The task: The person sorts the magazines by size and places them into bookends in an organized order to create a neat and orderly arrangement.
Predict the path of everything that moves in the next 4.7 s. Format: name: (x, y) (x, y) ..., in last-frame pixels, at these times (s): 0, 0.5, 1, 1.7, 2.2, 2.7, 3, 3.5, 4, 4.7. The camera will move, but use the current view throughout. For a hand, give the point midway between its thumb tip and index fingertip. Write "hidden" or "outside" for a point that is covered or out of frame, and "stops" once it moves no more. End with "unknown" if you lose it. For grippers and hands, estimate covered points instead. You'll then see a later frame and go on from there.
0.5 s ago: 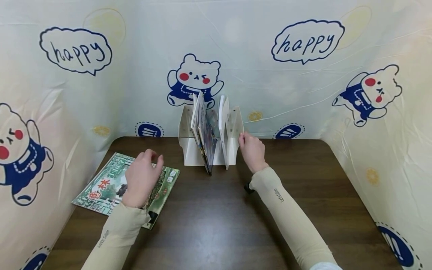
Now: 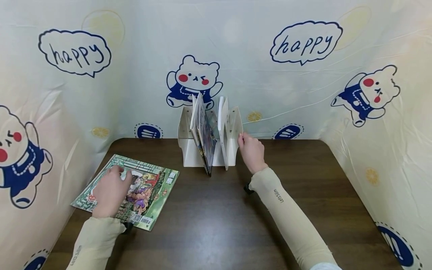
green illustrated magazine: (128, 191) (128, 191) (128, 191) (129, 191) (128, 192) (128, 191) (128, 190) (127, 188) (130, 183) (137, 172)
left hand: (119, 172) (92, 188) (76, 201) (79, 203) (75, 202) (72, 198) (71, 194) (75, 183) (85, 172) (96, 162)

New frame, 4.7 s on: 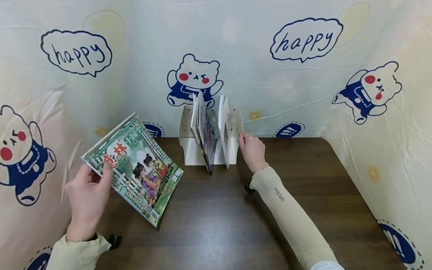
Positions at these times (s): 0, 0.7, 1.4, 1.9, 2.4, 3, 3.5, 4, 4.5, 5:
green illustrated magazine: (137, 170) (147, 168) (163, 165) (173, 160) (179, 155) (178, 147) (178, 140) (179, 134) (180, 130) (181, 130)
left hand: (99, 161) (117, 167) (135, 169) (148, 160) (155, 148) (160, 140) (160, 135) (164, 131) (165, 128) (164, 127)

